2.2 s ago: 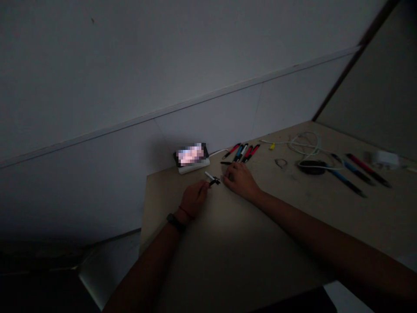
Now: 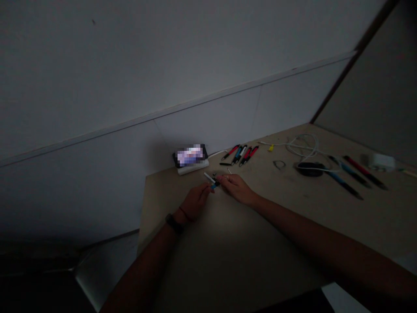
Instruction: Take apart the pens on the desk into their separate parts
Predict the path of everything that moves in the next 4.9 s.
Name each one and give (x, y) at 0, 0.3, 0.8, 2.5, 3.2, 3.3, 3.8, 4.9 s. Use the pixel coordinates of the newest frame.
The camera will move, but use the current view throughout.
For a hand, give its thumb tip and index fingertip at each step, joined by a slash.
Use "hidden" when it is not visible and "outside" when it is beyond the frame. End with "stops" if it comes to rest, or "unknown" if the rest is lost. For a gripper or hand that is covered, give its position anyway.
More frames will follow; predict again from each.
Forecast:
blue pen barrel: (212, 186) (212, 189) (215, 196) (207, 198) (206, 204) (206, 202) (206, 207) (204, 205)
left hand: (210, 187)/(213, 194) (211, 187)/(212, 198) (215, 193)/(215, 204) (206, 202)/(208, 206) (211, 203)/(208, 202) (209, 203)/(209, 203) (213, 204)/(209, 201) (212, 204)/(207, 196)
right hand: (216, 177)/(222, 190) (216, 178)/(223, 192) (217, 180)/(228, 193) (212, 188)/(222, 199) (209, 196)/(216, 202) (209, 196)/(215, 201) (207, 194)/(220, 205) (210, 199)/(208, 194)

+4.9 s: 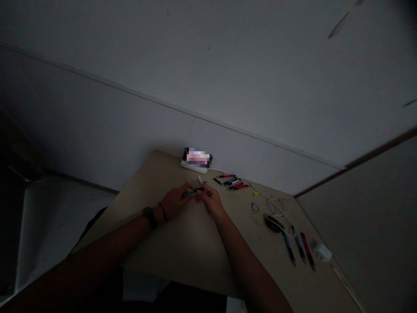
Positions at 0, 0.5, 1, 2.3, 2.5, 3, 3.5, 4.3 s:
black pen grip section: hidden hidden hidden (201, 189) (202, 188) (210, 183) (211, 185) (216, 190)
left hand: (195, 196)/(194, 190) (192, 191)/(191, 199) (195, 194)/(194, 195) (193, 195)/(192, 200) (193, 194)/(190, 200) (194, 193)/(192, 196) (193, 193)/(191, 197) (193, 193)/(194, 194)
right hand: (197, 192)/(196, 189) (197, 192)/(197, 187) (196, 191)/(196, 188) (196, 189)/(197, 196) (199, 188)/(200, 192) (206, 184)/(206, 188) (208, 186)/(208, 186) (194, 194)/(190, 188)

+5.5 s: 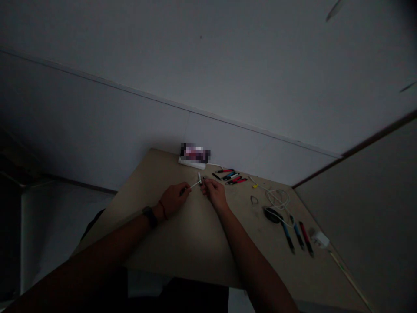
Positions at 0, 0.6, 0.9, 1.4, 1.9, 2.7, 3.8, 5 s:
blue pen barrel: (184, 190) (184, 189) (184, 190) (181, 185) (188, 186) (195, 189) (212, 177) (203, 177)
thin white ink refill: (195, 184) (193, 185) (197, 183) (202, 180) hidden hidden hidden hidden
left hand: (191, 191)/(190, 195) (191, 190)/(191, 194) (192, 191)/(190, 195) (190, 184)/(189, 187) (187, 178)/(182, 180) (195, 195)/(193, 199) (210, 234)/(215, 221) (209, 223)/(216, 217)
right hand: (206, 179)/(203, 184) (196, 190)/(192, 184) (203, 183)/(199, 180) (208, 181)/(205, 180) (194, 188)/(193, 189) (204, 181)/(207, 181) (219, 177)/(219, 177) (227, 185)/(231, 181)

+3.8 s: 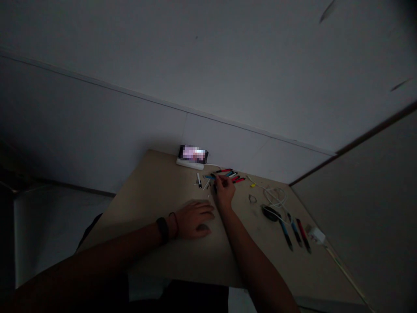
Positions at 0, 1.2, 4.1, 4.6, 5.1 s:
left hand: (210, 235)/(215, 222) (208, 224)/(215, 218) unknown
right hand: (218, 178)/(218, 178) (226, 185)/(229, 181) (236, 177)/(238, 177) stops

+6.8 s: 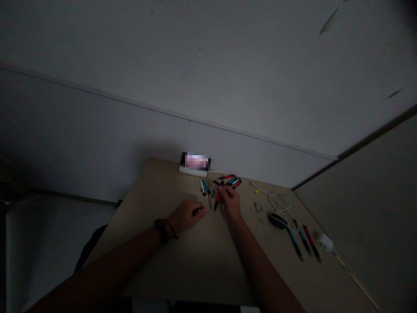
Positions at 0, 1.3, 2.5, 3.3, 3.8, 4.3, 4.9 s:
red pen barrel: (220, 195) (211, 194) (214, 191) stops
black pen grip section: (216, 205) (202, 196) (203, 194) (203, 196) (203, 198) (204, 195) (203, 194)
left hand: (207, 211)/(197, 219) (199, 197)/(196, 206) (201, 197)/(198, 201) (199, 196)/(196, 211) (199, 196)/(194, 214) (201, 197)/(196, 203) (202, 200)/(196, 193)

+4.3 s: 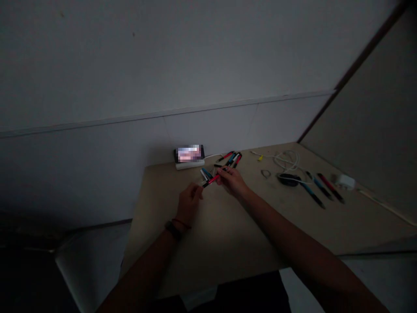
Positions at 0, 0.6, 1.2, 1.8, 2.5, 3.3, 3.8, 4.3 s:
red pen barrel: (213, 179) (215, 177) (216, 174) (215, 169) (218, 172) (213, 172) stops
black pen grip section: (205, 184) (205, 184) (200, 183) (196, 177) stops
thin white ink refill: hidden hidden hidden (203, 171) (203, 172) (204, 172) (207, 173) (213, 168)
left hand: (202, 187)/(201, 194) (205, 189)/(198, 186) (193, 183)/(195, 194) (192, 180)/(191, 185) stops
right hand: (218, 169)/(218, 175) (218, 167)/(218, 172) (221, 164)/(221, 170) (215, 173)/(213, 171) (217, 171)/(215, 170) (214, 175)/(213, 172) (212, 181)/(206, 178) (219, 172)/(214, 167)

